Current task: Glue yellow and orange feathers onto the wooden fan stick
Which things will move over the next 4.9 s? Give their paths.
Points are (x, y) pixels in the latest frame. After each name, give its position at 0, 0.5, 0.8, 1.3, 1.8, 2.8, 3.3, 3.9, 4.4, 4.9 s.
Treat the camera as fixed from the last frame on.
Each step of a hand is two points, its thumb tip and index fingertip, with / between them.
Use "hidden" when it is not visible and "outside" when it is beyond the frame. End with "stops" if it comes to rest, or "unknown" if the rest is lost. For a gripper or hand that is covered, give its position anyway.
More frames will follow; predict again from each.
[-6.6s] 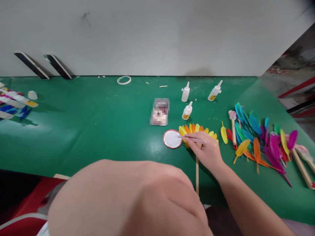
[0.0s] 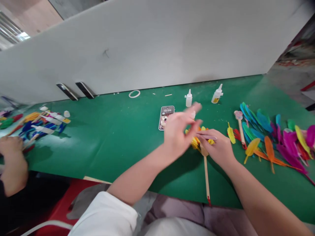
white glue bottle with yellow label: (192, 115) (190, 114) (165, 121) (164, 135) (165, 135) (165, 128) (160, 126) (161, 114) (158, 125) (159, 117)
pink metal tweezers: (206, 136) (205, 136) (204, 136) (200, 139) (200, 140) (199, 139) (197, 140) (198, 139) stops
right hand: (198, 136)/(195, 137) (199, 135)/(196, 135) (199, 135)/(195, 136) (194, 139)/(190, 137) (194, 139)/(189, 135) (193, 139)/(188, 137) (191, 139)/(187, 139) (192, 139)/(187, 138) stops

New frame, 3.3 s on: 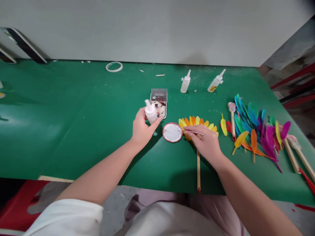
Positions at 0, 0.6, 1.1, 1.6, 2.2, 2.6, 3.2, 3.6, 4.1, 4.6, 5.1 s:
white glue bottle with yellow label: (151, 113) (153, 98) (148, 111) (149, 102) (148, 100) (149, 99) (154, 107) (149, 113) (156, 108) (157, 110) (154, 112)
left hand: (160, 118)/(153, 110) (152, 105)/(159, 88) (150, 116)/(157, 96) (152, 109)/(155, 88) (153, 107)/(155, 86) (151, 103)/(153, 93) (156, 111)/(159, 98) (156, 111)/(153, 107) (159, 114)/(156, 107) (155, 111)/(153, 107) (157, 112)/(154, 108)

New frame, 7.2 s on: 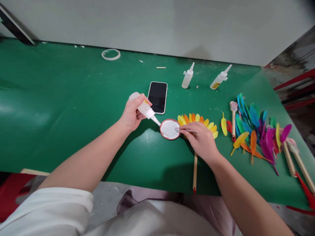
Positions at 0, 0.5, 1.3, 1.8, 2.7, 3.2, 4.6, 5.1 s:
white glue bottle with yellow label: (145, 109) (145, 108) (163, 113) (165, 118) (160, 118) (161, 118) (166, 119) (167, 119)
pink metal tweezers: (188, 130) (187, 130) (234, 146) (217, 149) (211, 148) stops
left hand: (145, 94)/(148, 106) (145, 94)/(148, 105) (151, 83)/(163, 109) (167, 101)/(165, 115) (176, 115)/(166, 123) (149, 95)/(162, 114) (151, 100)/(167, 116) (153, 100)/(168, 117)
right hand: (183, 130)/(178, 131) (182, 131)/(178, 131) (225, 144)/(223, 140) (209, 147)/(208, 144) (203, 148)/(202, 143) (204, 147)/(203, 143) stops

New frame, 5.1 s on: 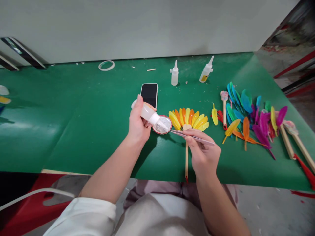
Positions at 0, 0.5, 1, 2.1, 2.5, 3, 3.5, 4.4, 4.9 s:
left hand: (129, 98)/(152, 112) (133, 96)/(153, 111) (131, 96)/(153, 111) (136, 94)/(153, 112) (134, 94)/(153, 112) (132, 94)/(151, 112) (134, 95)/(153, 113) (127, 93)/(149, 110) (134, 93)/(150, 110)
right hand: (186, 137)/(184, 133) (187, 137)/(183, 133) (187, 137)/(184, 133) (186, 137)/(184, 134) (185, 138)/(183, 135) (186, 138)/(183, 135) (185, 138)/(181, 136) (185, 138)/(182, 135) (192, 137)/(190, 134)

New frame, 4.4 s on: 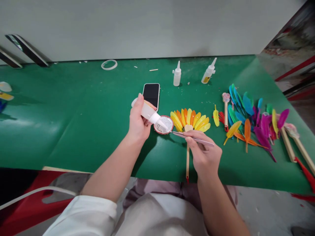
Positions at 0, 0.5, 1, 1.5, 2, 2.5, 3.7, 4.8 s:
white glue bottle with yellow label: (149, 113) (151, 114) (156, 97) (162, 99) (163, 100) (163, 100) (161, 101) (164, 103)
pink metal tweezers: (193, 138) (199, 138) (262, 91) (206, 108) (202, 109) (201, 110) (201, 117) (205, 114)
left hand: (131, 92)/(152, 110) (137, 92)/(152, 109) (157, 101)/(152, 96) (168, 109)/(153, 97) (170, 111)/(158, 99) (169, 111)/(158, 98) (169, 111)/(158, 93) (170, 112)/(160, 93)
right hand: (187, 138)/(184, 135) (194, 137)/(192, 134) (245, 93)/(244, 91) (199, 109)/(195, 113) (197, 111)/(192, 114) (195, 111)/(192, 115) (199, 118)/(191, 117) (208, 117)/(210, 118)

